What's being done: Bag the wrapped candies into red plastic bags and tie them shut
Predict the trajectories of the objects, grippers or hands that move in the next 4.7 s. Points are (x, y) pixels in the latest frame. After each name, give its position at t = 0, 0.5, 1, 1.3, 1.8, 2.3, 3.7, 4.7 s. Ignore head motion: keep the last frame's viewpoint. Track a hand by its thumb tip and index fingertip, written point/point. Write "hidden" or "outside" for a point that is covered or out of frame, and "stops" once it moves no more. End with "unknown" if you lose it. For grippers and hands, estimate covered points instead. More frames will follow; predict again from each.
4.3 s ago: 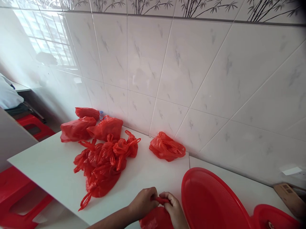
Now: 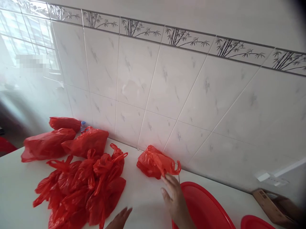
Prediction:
red plastic bag: (165, 167) outside outside outside (140, 217) (145, 207) outside outside
left hand: outside/(132, 210) (133, 221)/(136, 227) (138, 211)/(134, 219) (138, 212)/(131, 215) (133, 193)/(134, 186) outside/(140, 215) (134, 208)/(140, 206) (122, 213)/(120, 220)
right hand: (164, 188)/(162, 175) outside/(138, 223) outside outside/(138, 225) (147, 225)/(144, 225) (149, 213)/(142, 214) (158, 208)/(156, 206) (159, 223)/(157, 222)

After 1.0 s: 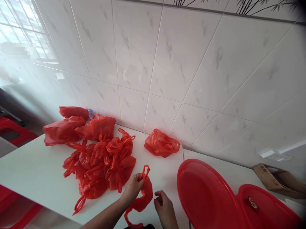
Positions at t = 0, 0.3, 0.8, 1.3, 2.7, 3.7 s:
red plastic bag: (143, 196) (145, 193) (150, 185) (154, 177) (149, 199) (148, 196)
left hand: (148, 180)/(145, 186) (148, 181)/(143, 183) (143, 167)/(143, 162) (151, 196)/(150, 184) (145, 178)/(150, 177) (135, 182)/(134, 187)
right hand: (155, 200)/(154, 195) (147, 197)/(149, 190) (156, 190)/(154, 190) (158, 182)/(152, 182) (165, 178)/(163, 177) (166, 189)/(165, 188)

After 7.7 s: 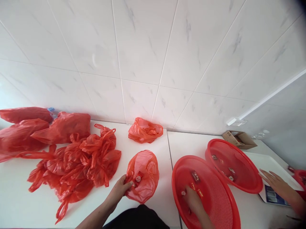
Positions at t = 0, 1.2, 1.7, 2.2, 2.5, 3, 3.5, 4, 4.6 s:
red plastic bag: (142, 176) (140, 176) (139, 176) (138, 176) (138, 176) (138, 177) (137, 178) (135, 176) (145, 176)
bunch of red wrapped candies: (185, 194) (136, 181) (136, 181) (136, 181) (136, 181) hidden hidden hidden hidden
dark red wrapped candy: (195, 176) (195, 176) (189, 174) (185, 172) (156, 168) (132, 170) hidden hidden hidden
small red and gold candy: (200, 193) (200, 193) (200, 193) (200, 193) (200, 193) (180, 188) (159, 184) (136, 178) hidden
left hand: (135, 181)/(135, 180) (134, 177)/(132, 180) (131, 178)/(131, 180) (132, 178)/(131, 179) (132, 179)/(131, 178) (130, 181)/(129, 180) (129, 182)/(127, 180) (121, 185)/(119, 175) (133, 166)/(133, 166)

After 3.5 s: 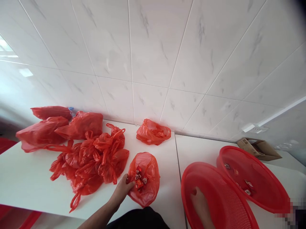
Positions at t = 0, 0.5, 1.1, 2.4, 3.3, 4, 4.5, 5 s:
red plastic bag: (144, 179) (142, 176) (152, 178) hidden (149, 177) (156, 173) (158, 174) (157, 177)
small red and gold candy: (159, 185) (141, 182) hidden hidden hidden hidden hidden hidden
left hand: (136, 182)/(135, 179) (128, 183)/(127, 173) (141, 166)/(141, 166) unknown

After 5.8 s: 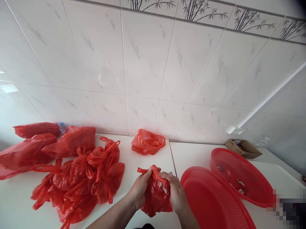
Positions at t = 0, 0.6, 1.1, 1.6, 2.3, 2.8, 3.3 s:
red plastic bag: (155, 193) (154, 192) (155, 186) (156, 174) (146, 201) (106, 171) (97, 166)
left hand: (153, 168)/(159, 172) (154, 170)/(158, 176) (150, 171)/(155, 169) (141, 173)/(145, 175) (145, 219)/(146, 181) (93, 176)/(98, 165) (94, 188)/(97, 173)
right hand: (168, 173)/(158, 179) (157, 175)/(156, 177) (167, 172)/(163, 169) (181, 170)/(181, 166) unknown

